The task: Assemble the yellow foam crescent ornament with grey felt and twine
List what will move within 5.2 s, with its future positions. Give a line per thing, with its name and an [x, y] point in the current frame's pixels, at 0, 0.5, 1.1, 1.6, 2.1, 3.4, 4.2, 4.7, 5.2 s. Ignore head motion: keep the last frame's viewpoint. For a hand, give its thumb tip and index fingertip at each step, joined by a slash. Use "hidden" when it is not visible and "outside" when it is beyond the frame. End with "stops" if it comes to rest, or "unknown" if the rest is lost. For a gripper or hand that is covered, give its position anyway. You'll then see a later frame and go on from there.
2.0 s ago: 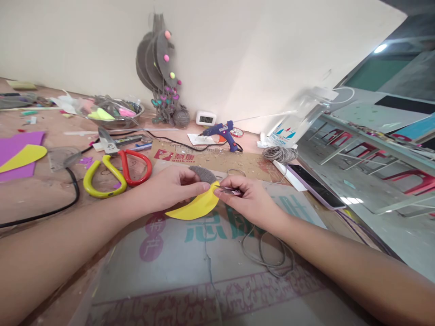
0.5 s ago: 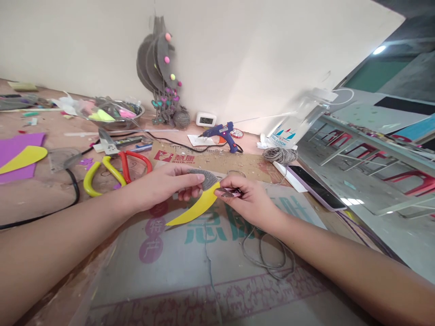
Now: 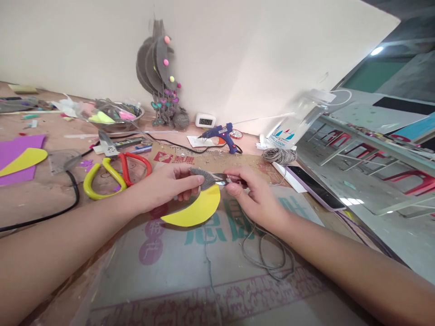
small metal thread snips: [228, 180] [223, 183] [223, 184] [229, 182] [233, 189] [231, 187] [235, 180] [222, 189] [221, 188]
right hand: [229, 185]/[225, 178] [223, 189]/[222, 182] [224, 188]/[222, 183] [227, 189]/[228, 181] [217, 191]/[220, 197] [214, 193]/[219, 199] [227, 188]/[226, 184] [222, 194]/[220, 188] [220, 195]/[219, 188]

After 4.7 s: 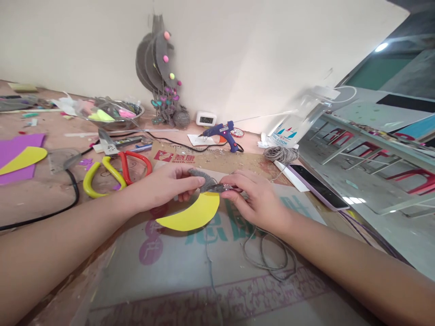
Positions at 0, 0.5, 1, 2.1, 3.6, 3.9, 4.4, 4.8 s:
yellow foam and grey felt crescent: [200, 209] [201, 209] [202, 207] [206, 202] [204, 202] [204, 206] [202, 208] [201, 209]
small metal thread snips: [224, 188] [222, 187] [223, 186] [234, 189] [231, 178] [225, 181] [220, 186] [219, 187]
left hand: [206, 181]/[198, 190] [206, 181]/[197, 191] [206, 180]/[199, 189] [208, 186]/[197, 197] [209, 172]/[199, 186] [209, 176]/[202, 188] [206, 178]/[200, 190] [204, 180]/[197, 191]
right hand: [223, 193]/[221, 187] [221, 194]/[220, 187] [222, 192]/[221, 186] [218, 191]/[218, 193] [224, 184]/[224, 181] [226, 187]/[221, 177] [223, 191]/[219, 183] [221, 191]/[218, 186]

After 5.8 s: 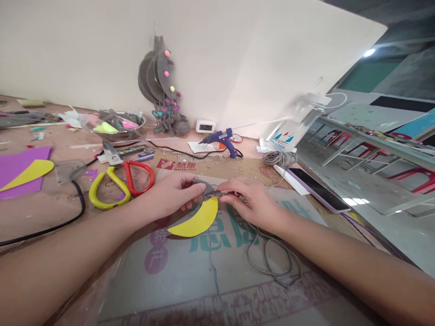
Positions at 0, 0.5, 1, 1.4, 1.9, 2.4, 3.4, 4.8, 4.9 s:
yellow foam and grey felt crescent: [204, 215] [207, 214] [206, 213] [202, 213] [204, 214] [203, 214] [210, 206] stops
small metal thread snips: [220, 193] [226, 191] [222, 192] [219, 194] [221, 191] [220, 194] [235, 194] [241, 186] [240, 185]
right hand: [222, 197]/[218, 193] [227, 196]/[223, 187] [225, 196]/[222, 191] [223, 198]/[220, 192] [225, 196]/[221, 190] [224, 199]/[219, 192] [221, 198]/[224, 199] [226, 187]/[230, 188] [227, 185]/[229, 184]

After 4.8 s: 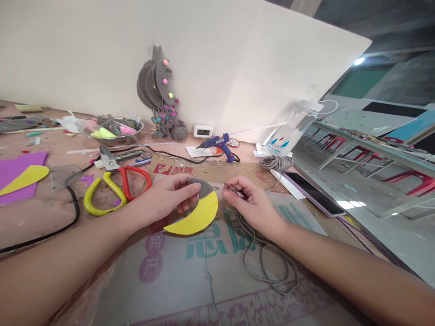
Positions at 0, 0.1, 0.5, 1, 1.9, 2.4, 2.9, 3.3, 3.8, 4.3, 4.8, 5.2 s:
yellow foam and grey felt crescent: [203, 211] [203, 212] [197, 216] [197, 216] [198, 216] [199, 216] [205, 211] [206, 210] [205, 211] [205, 211] [202, 218] [202, 221]
small metal thread snips: [237, 191] [235, 190] [229, 186] [222, 191] [224, 192] [226, 190] [230, 201] [232, 200] [232, 200] [231, 200] [228, 195] [218, 198]
left hand: [203, 186]/[196, 198] [204, 187]/[196, 198] [202, 187]/[195, 198] [203, 188]/[195, 198] [203, 188]/[195, 199] [203, 188]/[195, 199] [207, 193]/[199, 201] [207, 201]/[201, 208] [206, 198]/[200, 208] [205, 188]/[197, 202] [203, 191]/[197, 202] [203, 194]/[196, 204]
right hand: [222, 192]/[226, 193] [223, 190]/[225, 189] [226, 192]/[220, 184] [223, 195]/[218, 189] [222, 197]/[218, 191] [225, 196]/[221, 188] [215, 205]/[215, 209] [215, 201]/[219, 209] [215, 202]/[219, 210] [215, 203]/[217, 209] [223, 200]/[219, 193] [223, 200]/[218, 196]

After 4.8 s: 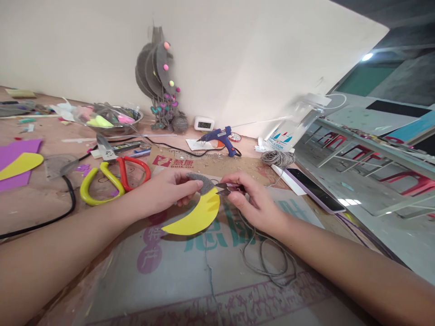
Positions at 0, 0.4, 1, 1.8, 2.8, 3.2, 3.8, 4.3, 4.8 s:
small metal thread snips: [230, 188] [220, 192] [218, 191] [217, 193] [216, 194] [225, 186] [232, 193] stops
right hand: [225, 194]/[221, 186] [224, 193]/[219, 189] [222, 196]/[219, 191] [223, 196]/[219, 192] [220, 198]/[217, 192] [226, 194]/[223, 185] [216, 194]/[218, 200] [217, 192]/[219, 200] [218, 195]/[220, 196]

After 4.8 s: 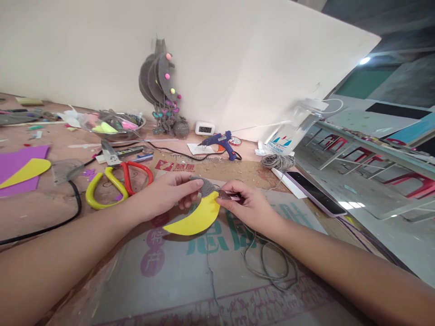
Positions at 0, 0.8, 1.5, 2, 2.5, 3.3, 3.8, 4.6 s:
yellow foam and grey felt crescent: [204, 212] [201, 217] [200, 216] [205, 212] [209, 204] [212, 198] [207, 205] [207, 214]
small metal thread snips: [230, 196] [219, 195] [217, 197] [231, 198] [234, 193] [239, 189] [233, 192] [140, 137]
left hand: [205, 183]/[197, 196] [205, 187]/[196, 199] [205, 189]/[197, 199] [207, 183]/[197, 196] [209, 195]/[203, 201] [208, 180]/[201, 191] [206, 173]/[199, 182] [205, 181]/[201, 189]
right hand: [218, 199]/[221, 200] [221, 200]/[219, 194] [221, 201]/[218, 196] [216, 201]/[220, 203] [218, 194]/[222, 202] [224, 187]/[225, 196] [217, 191]/[219, 200] [149, 142]/[142, 132]

